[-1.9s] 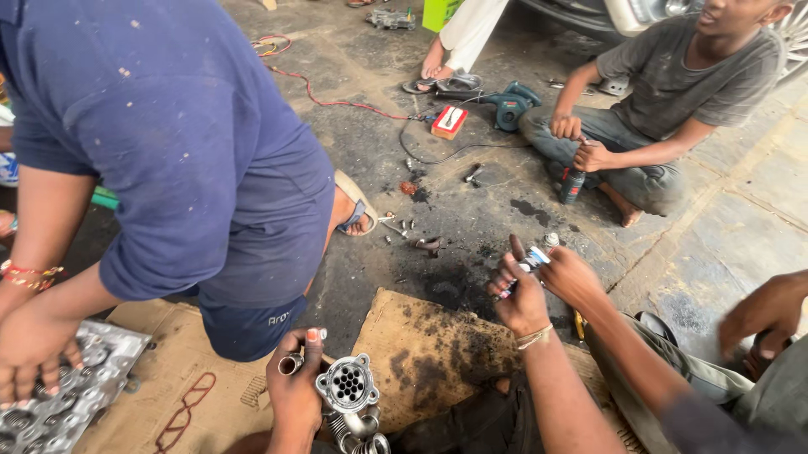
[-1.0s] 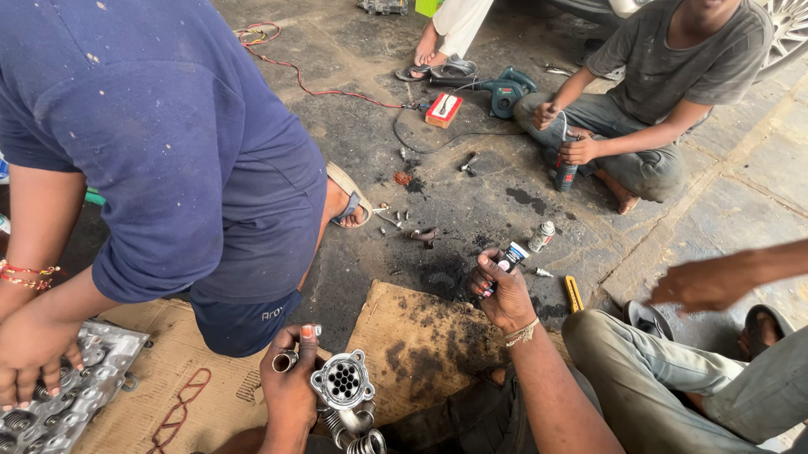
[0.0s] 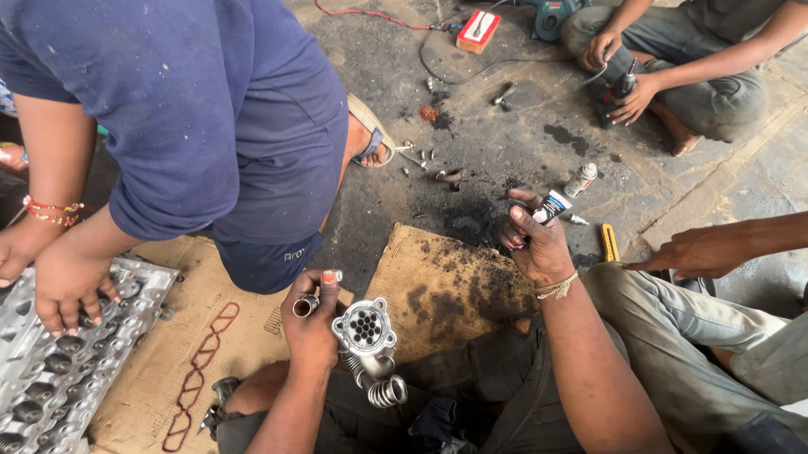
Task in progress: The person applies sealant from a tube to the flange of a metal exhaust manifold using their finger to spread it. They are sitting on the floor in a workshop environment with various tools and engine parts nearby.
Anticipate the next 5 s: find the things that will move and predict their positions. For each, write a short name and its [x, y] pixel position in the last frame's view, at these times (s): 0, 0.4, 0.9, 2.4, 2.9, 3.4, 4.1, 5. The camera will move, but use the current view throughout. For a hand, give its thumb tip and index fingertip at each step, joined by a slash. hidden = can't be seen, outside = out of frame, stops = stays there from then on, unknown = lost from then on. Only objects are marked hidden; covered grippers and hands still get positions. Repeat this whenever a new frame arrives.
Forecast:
metal exhaust manifold with honeycomb flange: [362, 332] [363, 333] [365, 333] [383, 304] [387, 332] [387, 323] [398, 313] [399, 313]
black sealant tube: [543, 212] [547, 213] [560, 206] hidden [483, 313] [462, 327] [445, 329] [445, 330]
left hand: [333, 276]/[337, 282] [332, 276]/[336, 281] [334, 277]/[337, 282] [350, 265]/[347, 261] [356, 275]/[353, 276] [356, 268]/[356, 272] [367, 269]/[361, 271] [364, 270]/[358, 268]
right hand: [517, 211]/[514, 196] [522, 210]/[519, 207] [531, 202]/[532, 167] unknown

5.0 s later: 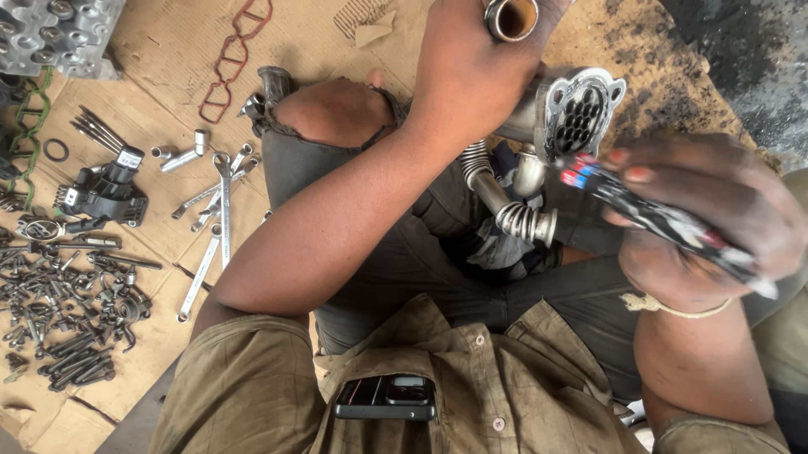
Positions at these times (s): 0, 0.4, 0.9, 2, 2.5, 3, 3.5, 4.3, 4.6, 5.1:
metal exhaust manifold with honeycomb flange: [555, 124] [555, 119] [547, 124] [551, 129] [552, 134] [552, 140] [550, 148] [545, 149] [549, 158] [551, 171]
black sealant tube: [663, 221] [655, 217] [690, 211] [710, 199] [709, 181] [731, 174] [731, 159] [717, 164] [708, 171] [693, 183]
left hand: [559, 10]/outside outside outside outside outside/[558, 11] [570, 6]/[561, 12] [584, 15]/[569, 24] [573, 18]/[568, 23] [587, 32]/[569, 44] [600, 64]/[578, 69]
right hand: [620, 228]/[645, 173] [616, 230]/[648, 177] [645, 189]/[680, 167] [657, 178]/[696, 155] [667, 165]/[713, 143] [670, 152]/[720, 132] [682, 141]/[727, 116] [663, 147]/[703, 125] [658, 147]/[700, 134] [647, 165]/[684, 145]

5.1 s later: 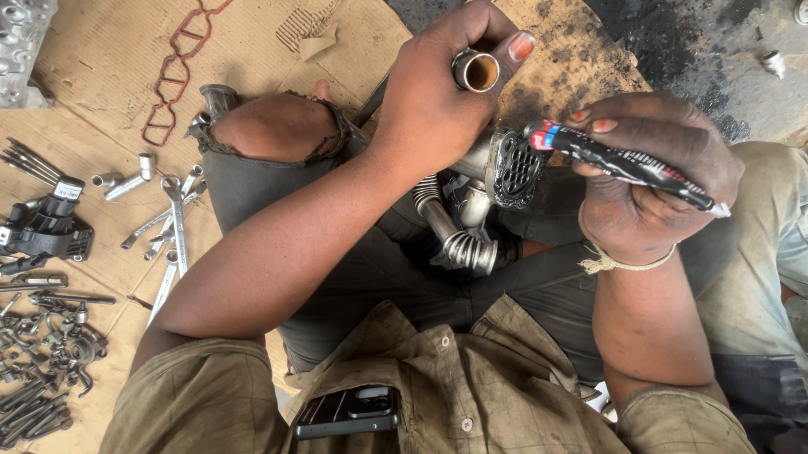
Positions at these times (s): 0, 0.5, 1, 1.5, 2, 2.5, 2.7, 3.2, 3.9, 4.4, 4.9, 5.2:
metal exhaust manifold with honeycomb flange: [496, 164] [488, 164] [491, 162] [491, 168] [494, 167] [494, 170] [494, 172] [493, 174] [493, 192] [490, 192] [494, 197] [484, 200]
black sealant tube: [625, 165] [595, 205] [600, 207] [629, 183] [632, 171] [639, 161] [641, 166] [632, 163] [612, 112] [617, 118] stops
left hand: [529, 55]/[511, 60] [527, 54]/[505, 61] [520, 62]/[511, 60] [524, 57]/[508, 59] [522, 60]/[510, 57] [525, 54]/[507, 55] [524, 53]/[506, 60] [520, 59]/[503, 67] [533, 88]/[546, 61] [538, 77]/[535, 68] [541, 91]/[542, 75] [538, 95]/[545, 74]
right hand: [582, 151]/[614, 129] [554, 206]/[576, 151] [555, 206]/[580, 164] [580, 181]/[608, 143] [601, 149]/[626, 127] [598, 144]/[628, 119] [605, 142]/[632, 120] [610, 156]/[629, 124] [605, 108]/[637, 98] [624, 112]/[651, 105] [617, 122]/[641, 113] [619, 122]/[642, 114]

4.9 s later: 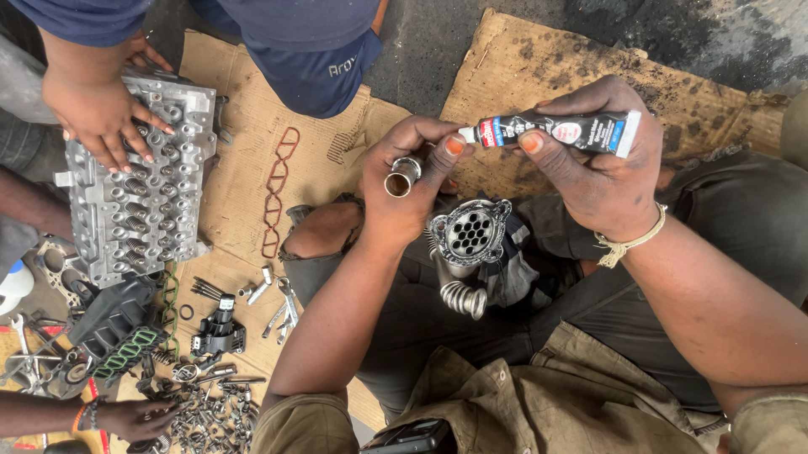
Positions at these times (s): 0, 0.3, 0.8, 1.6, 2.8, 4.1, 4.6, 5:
metal exhaust manifold with honeycomb flange: [465, 236] [456, 242] [431, 219] [426, 197] [438, 212] [456, 222] [454, 220] [448, 218]
black sealant tube: [555, 131] [556, 130] [465, 93] stops
left hand: [462, 143]/[460, 130] [462, 147]/[461, 129] [411, 115]/[429, 118] [387, 109]/[409, 112] [415, 129]/[434, 132] [441, 136]/[450, 140] [438, 136]/[449, 139] [423, 133]/[442, 133]
right hand: [533, 139]/[556, 121] [534, 139]/[556, 122] [528, 138]/[550, 73] [531, 331]/[447, 234] [521, 350]/[440, 255] [492, 309]/[440, 192] [497, 306]/[449, 196] [500, 300]/[459, 188]

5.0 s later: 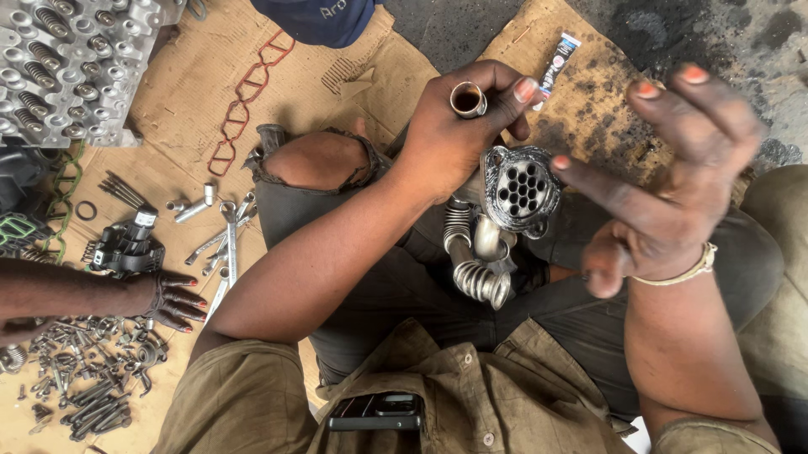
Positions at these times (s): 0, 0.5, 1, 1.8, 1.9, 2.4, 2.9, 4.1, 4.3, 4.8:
metal exhaust manifold with honeycomb flange: [509, 194] [507, 189] [501, 180] [498, 165] [497, 163] [500, 169] [504, 154] [497, 148] [504, 160] [510, 170]
left hand: [531, 92]/[540, 101] [526, 82]/[535, 96] [513, 74]/[522, 88] [499, 56]/[511, 69] [497, 56]/[509, 68] [504, 63]/[514, 72] [479, 29]/[476, 64] [463, 27]/[466, 64] [481, 38]/[477, 73] [493, 47]/[489, 80]
right hand: [584, 298]/[555, 166] [592, 304]/[558, 169] [618, 314]/[560, 179] [618, 355]/[539, 204] [607, 356]/[532, 207] [561, 344]/[521, 205] [577, 360]/[544, 209] [644, 223]/[660, 108] [599, 198]/[618, 100] [570, 194]/[590, 97]

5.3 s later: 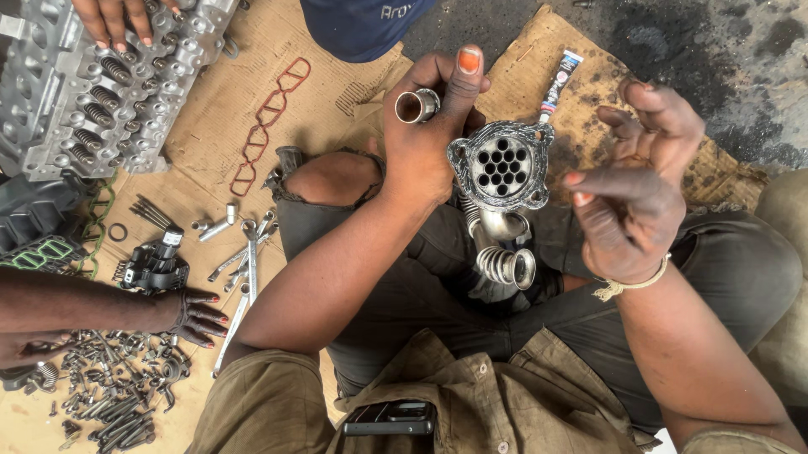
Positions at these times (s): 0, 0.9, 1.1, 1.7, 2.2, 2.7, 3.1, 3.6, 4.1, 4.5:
left hand: [472, 67]/[469, 96] [465, 67]/[470, 97] [467, 66]/[470, 98] [473, 72]/[475, 100] [475, 72]/[473, 99] [472, 61]/[474, 95] [479, 68]/[481, 98] [485, 74]/[486, 102] [486, 78]/[484, 106] [495, 69]/[493, 98]
right hand: [570, 191]/[573, 190] [557, 198]/[546, 188] [559, 190]/[551, 186] [563, 171]/[564, 178] [738, 86]/[761, 36] [742, 77]/[711, 52] [606, 176]/[605, 167] [587, 184]/[563, 170] [623, 150]/[629, 106] [747, 80]/[785, 15]

